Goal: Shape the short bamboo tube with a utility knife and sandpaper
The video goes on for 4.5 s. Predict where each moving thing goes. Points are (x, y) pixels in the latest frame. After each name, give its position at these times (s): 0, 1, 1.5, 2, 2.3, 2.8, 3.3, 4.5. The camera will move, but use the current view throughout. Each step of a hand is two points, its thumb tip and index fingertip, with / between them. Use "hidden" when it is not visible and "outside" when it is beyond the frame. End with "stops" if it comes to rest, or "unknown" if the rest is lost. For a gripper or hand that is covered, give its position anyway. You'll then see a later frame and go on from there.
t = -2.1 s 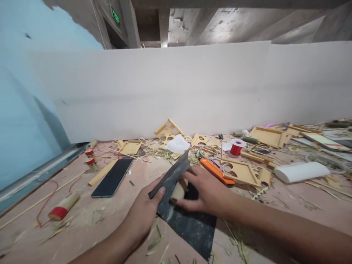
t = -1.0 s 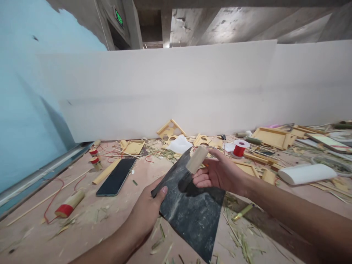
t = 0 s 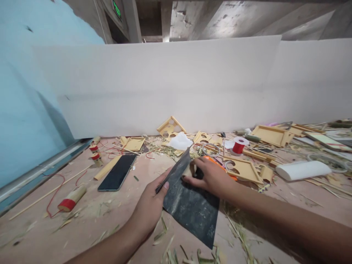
short bamboo tube: (190, 171) (195, 161) (197, 163) (191, 176) (190, 171) (183, 185) (187, 176) (190, 170)
right hand: (182, 186)/(188, 178) (198, 150)/(189, 160) (200, 148)/(189, 162) (185, 186)/(188, 174) (182, 183)/(187, 173) (183, 194)/(182, 172) (184, 189)/(187, 179) (183, 191)/(187, 187)

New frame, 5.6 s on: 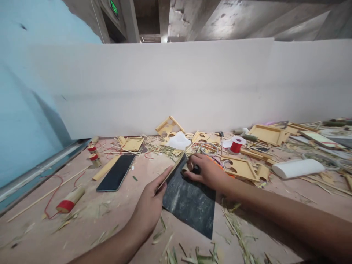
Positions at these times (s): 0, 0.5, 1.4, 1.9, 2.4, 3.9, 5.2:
short bamboo tube: (188, 167) (188, 169) (180, 206) (179, 205) (202, 149) (198, 168) (200, 162)
black sandpaper sheet: (188, 197) (188, 196) (187, 198) (187, 197) (188, 197) (162, 153) (179, 163)
left hand: (172, 181)/(173, 168) (172, 182)/(173, 168) (174, 181)/(174, 169) (174, 182)/(175, 170) (173, 179)/(173, 167) (146, 157)/(147, 148) (177, 150)/(163, 136)
right hand: (180, 187)/(186, 185) (180, 191)/(186, 187) (183, 201)/(186, 195) (184, 197)/(187, 191) (201, 147)/(200, 146) (203, 154)/(188, 165) (200, 158)/(193, 158)

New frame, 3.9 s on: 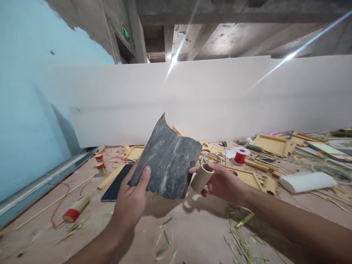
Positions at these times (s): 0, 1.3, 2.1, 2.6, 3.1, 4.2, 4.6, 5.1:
short bamboo tube: (202, 177) (204, 172) (206, 162) (207, 179) (205, 188) (189, 208) (191, 219) (193, 207)
black sandpaper sheet: (168, 161) (183, 172) (173, 153) (168, 170) (174, 187) (187, 227) (186, 234) (188, 232)
left hand: (152, 166)/(153, 156) (182, 159)/(169, 146) (173, 148)/(161, 138) (148, 146)/(152, 151) unknown
right hand: (206, 163)/(192, 174) (204, 167)/(197, 167) (205, 159)/(200, 158) (207, 163)/(201, 178) (203, 170)/(198, 191) (192, 229)/(181, 208) (195, 228)/(182, 212) (195, 224)/(184, 207)

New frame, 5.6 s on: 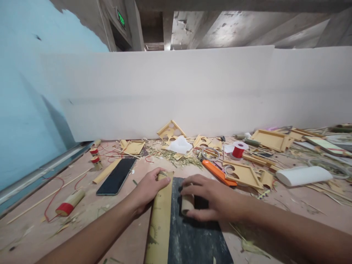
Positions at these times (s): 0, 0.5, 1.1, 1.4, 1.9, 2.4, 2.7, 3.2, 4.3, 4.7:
short bamboo tube: (188, 201) (186, 210) (189, 189) (187, 201) (187, 201) (185, 212) (186, 208) (184, 221) (190, 196) (189, 205)
right hand: (189, 220)/(179, 199) (189, 236)/(176, 207) (191, 205)/(183, 188) (190, 221)/(179, 201) (190, 218)/(180, 198) (189, 225)/(179, 203) (188, 214)/(181, 195) (189, 236)/(177, 210) (187, 213)/(192, 203) (187, 217)/(191, 205)

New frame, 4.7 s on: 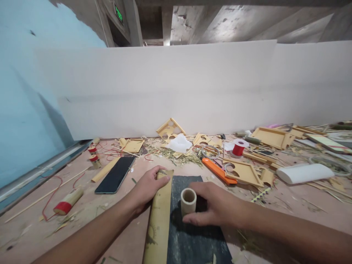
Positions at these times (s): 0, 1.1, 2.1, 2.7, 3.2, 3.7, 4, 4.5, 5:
short bamboo tube: (188, 203) (194, 173) (188, 192) (189, 188) (187, 189) (200, 162) (201, 160) (195, 163) (194, 170)
black sandpaper sheet: (183, 226) (182, 200) (182, 202) (181, 203) (182, 202) stops
left hand: (175, 176)/(171, 174) (177, 200)/(179, 175) (181, 219)/(184, 186) stops
right hand: (186, 216)/(191, 204) (191, 181)/(197, 178) (188, 194)/(192, 189) (188, 189)/(192, 185) (187, 190)/(191, 186) (196, 155)/(194, 171) (196, 157)/(195, 170) (195, 159)/(204, 168) (195, 171)/(197, 168)

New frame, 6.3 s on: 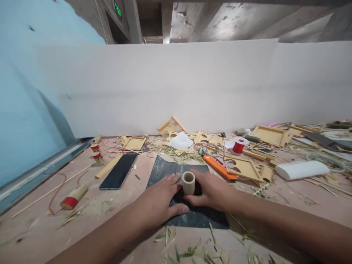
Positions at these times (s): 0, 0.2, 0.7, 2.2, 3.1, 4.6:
short bamboo tube: (189, 183) (195, 168) (196, 163) (194, 184) (189, 177) (201, 164)
left hand: (187, 210)/(187, 182) (188, 210)/(187, 181) (187, 211)/(186, 181) (188, 196)/(194, 166) (185, 192)/(186, 159) (196, 216)/(187, 177)
right hand: (190, 189)/(191, 180) (191, 183)/(194, 175) (192, 182)/(194, 175) (193, 195)/(189, 187) (197, 202)/(186, 153) (199, 175)/(199, 167)

